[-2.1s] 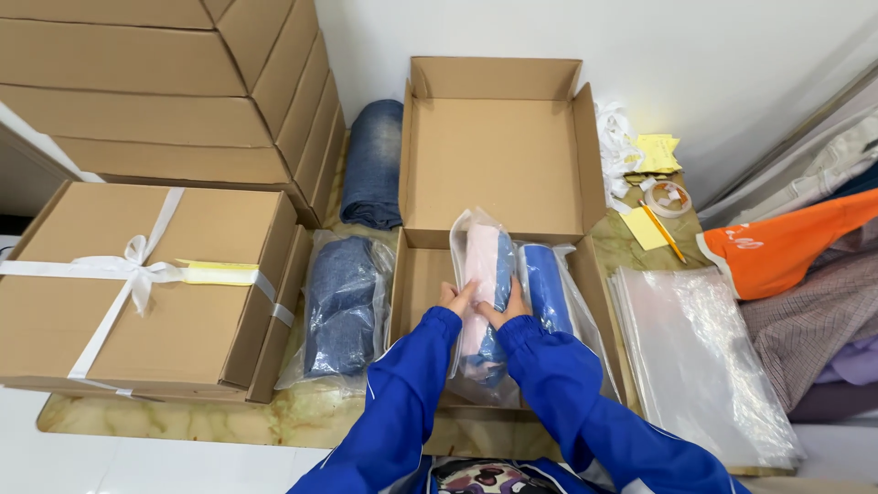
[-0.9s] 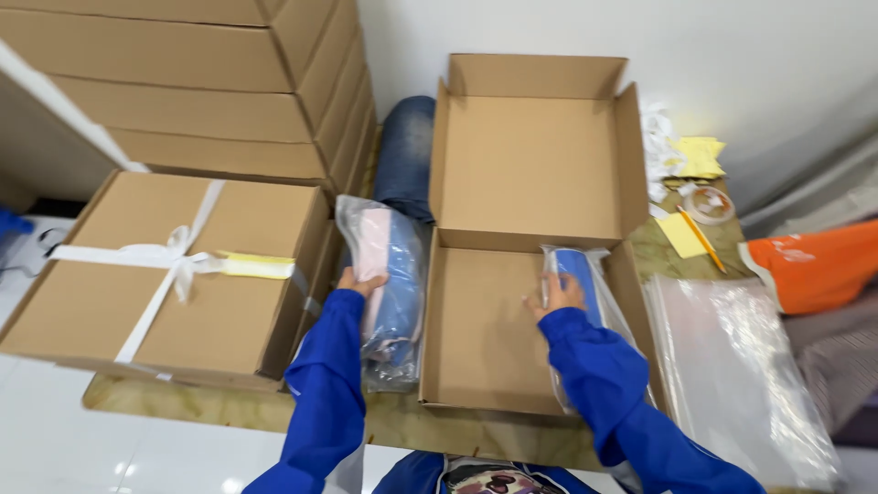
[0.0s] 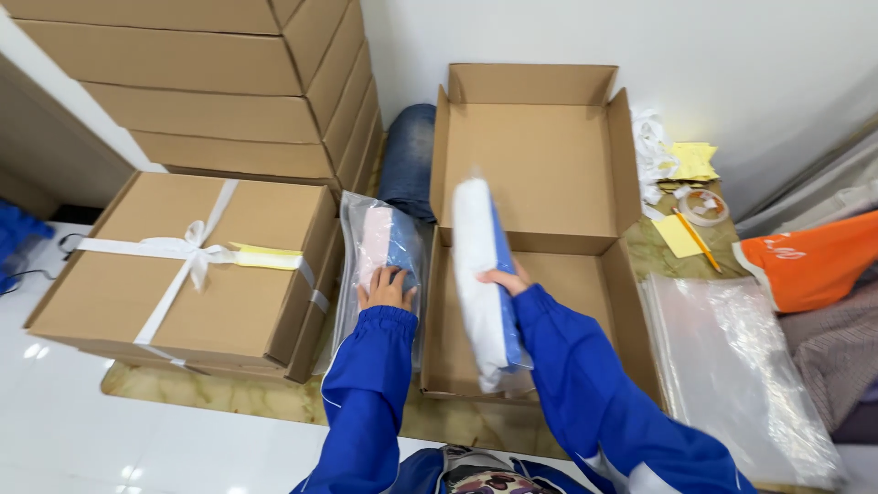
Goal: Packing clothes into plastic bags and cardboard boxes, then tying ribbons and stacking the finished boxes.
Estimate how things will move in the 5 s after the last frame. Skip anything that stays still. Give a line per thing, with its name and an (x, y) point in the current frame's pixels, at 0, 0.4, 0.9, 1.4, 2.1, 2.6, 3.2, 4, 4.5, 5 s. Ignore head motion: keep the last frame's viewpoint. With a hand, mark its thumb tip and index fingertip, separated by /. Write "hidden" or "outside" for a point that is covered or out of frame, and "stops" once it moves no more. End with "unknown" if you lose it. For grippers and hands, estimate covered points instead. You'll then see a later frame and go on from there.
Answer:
brown cardboard box with hinged lid: (532, 236) (532, 236) (532, 236) (532, 236) (532, 236) (525, 223) (539, 233) (572, 357) (557, 352) (550, 351)
bagged pink and blue clothes roll: (386, 261) (404, 273) stops
blue and white rolled garment: (487, 284) (375, 272) (372, 256) (338, 242) (331, 245) (340, 245) stops
clear plastic zip bag: (490, 291) (397, 297) (415, 291) (362, 274) (338, 261) (358, 265) stops
left hand: (411, 288)/(406, 274) (359, 265)/(358, 265) (385, 276)/(340, 252) (363, 242)/(346, 227) (385, 251)/(364, 218) (444, 181)/(418, 172) (441, 227)/(433, 220) (422, 352)/(428, 330) (437, 370)/(409, 352) (434, 377)/(411, 377)
right hand: (472, 275)/(490, 252) (375, 250)/(391, 255) (435, 275)/(437, 269) (476, 289)/(478, 284) (582, 269)/(583, 263) (613, 288)/(610, 270) (625, 278)/(631, 276) (662, 366)/(654, 335) (634, 384)/(665, 369) (630, 388)/(648, 400)

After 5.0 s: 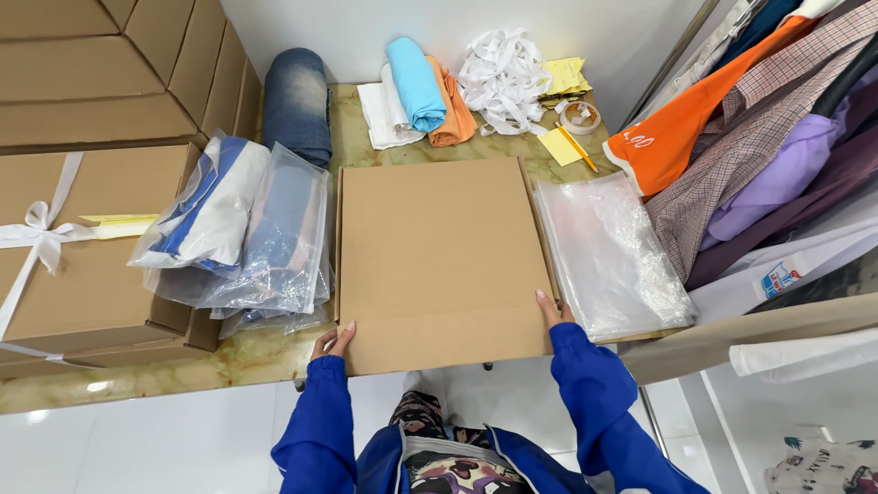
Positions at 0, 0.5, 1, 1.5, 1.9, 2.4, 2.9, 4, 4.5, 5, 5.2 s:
brown cardboard box with hinged lid: (442, 263) (441, 260) (442, 233) (458, 203) (409, 26) hidden outside outside outside hidden hidden
left hand: (356, 323)/(338, 331) (354, 322)/(331, 318) (373, 319)/(336, 297) (355, 246)/(344, 259) (246, 133)/(242, 143) outside outside outside outside (297, 249)/(305, 249) (320, 266)/(313, 264)
right hand: (537, 292)/(558, 302) (534, 292)/(554, 302) (506, 312)/(534, 265) (535, 291)/(556, 257) (543, 189)/(578, 135) outside outside outside (150, 18)/(111, 52) (401, 195)/(373, 227) (417, 221)/(394, 259)

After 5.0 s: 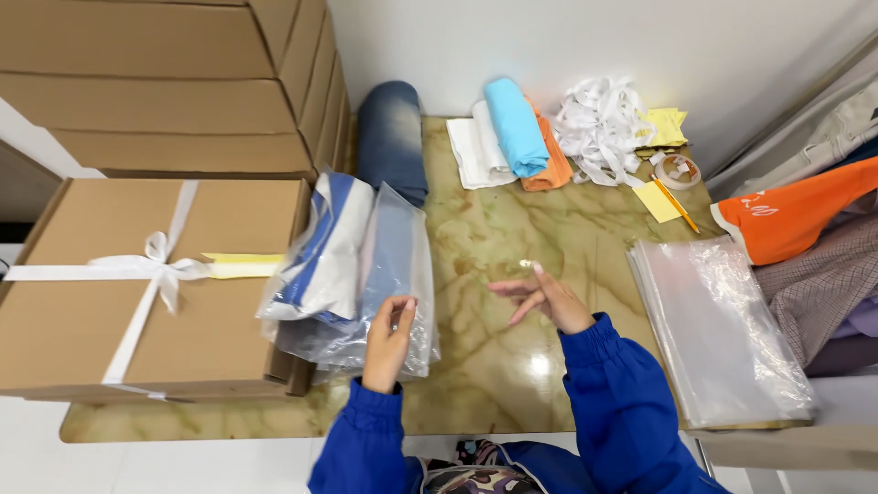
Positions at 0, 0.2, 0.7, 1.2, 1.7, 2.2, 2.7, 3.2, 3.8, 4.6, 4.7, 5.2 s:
blue and white rolled garment: (324, 250) (324, 250) (324, 250) (327, 251) (352, 239) (496, 266) (522, 305) (476, 302) (494, 303) stops
clear plastic zip bag: (357, 277) (356, 275) (358, 276) (381, 274) (401, 272) (535, 269) (558, 295) (566, 312) (580, 305) (569, 292) (570, 304) (567, 315)
left hand: (411, 303)/(415, 301) (429, 321)/(420, 316) (399, 316)/(392, 296) (404, 286)/(380, 277) (370, 272)/(328, 253) (505, 288)/(470, 274) (531, 319)/(496, 292) (465, 304)/(464, 284) (619, 325)/(589, 287) (603, 313)/(593, 285) (611, 351)/(603, 313) (583, 332)/(580, 333)
right hand: (536, 262)/(494, 288) (536, 283)/(504, 318) (491, 299)/(470, 308) (414, 271)/(421, 262) (428, 284)/(429, 272) (547, 277)/(537, 276) (586, 264)/(573, 254) (646, 280)/(644, 271) (592, 331)/(608, 340) (580, 315)/(577, 314) (591, 300)/(589, 300) (577, 315)/(592, 335)

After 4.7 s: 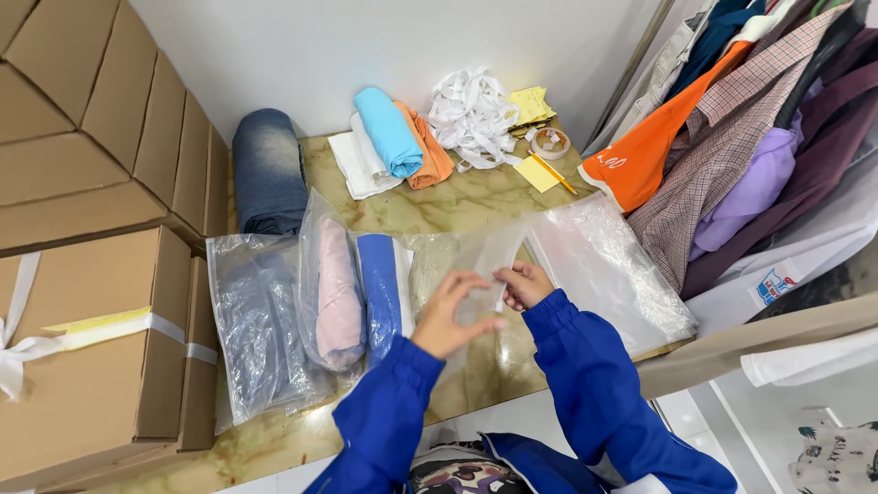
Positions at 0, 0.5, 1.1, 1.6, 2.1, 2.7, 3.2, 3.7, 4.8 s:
left hand: (500, 315)/(488, 283) (474, 304)/(473, 306) (489, 307)/(486, 313) (481, 302)/(475, 306) (467, 324)/(455, 340) (481, 330)/(467, 346) (481, 286)/(470, 303) (469, 289)/(461, 307) (447, 294)/(447, 307)
right hand: (494, 274)/(494, 275) (476, 291)/(492, 305) (489, 302)/(504, 310) (490, 270)/(504, 279) (523, 227)/(522, 239) (492, 258)/(478, 268) (475, 313)/(478, 318) (475, 310)/(480, 321) (454, 292)/(440, 287)

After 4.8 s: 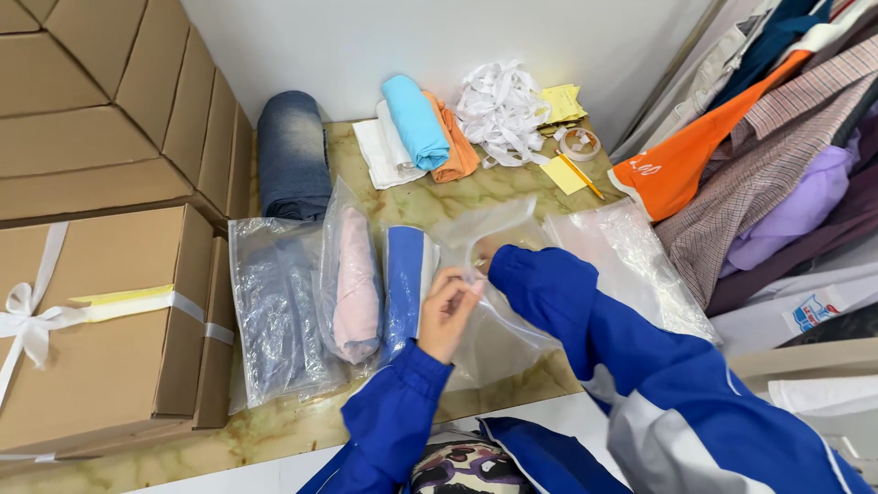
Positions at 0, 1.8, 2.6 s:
blue and white rolled garment: (409, 288) (464, 234) (481, 252)
clear plastic zip bag: (487, 288) (534, 271) (482, 270)
left hand: (478, 285)/(477, 298) (429, 238)/(439, 249) (356, 249)/(360, 244)
right hand: (476, 283)/(461, 277) (510, 252)/(504, 252) (493, 258)/(476, 253)

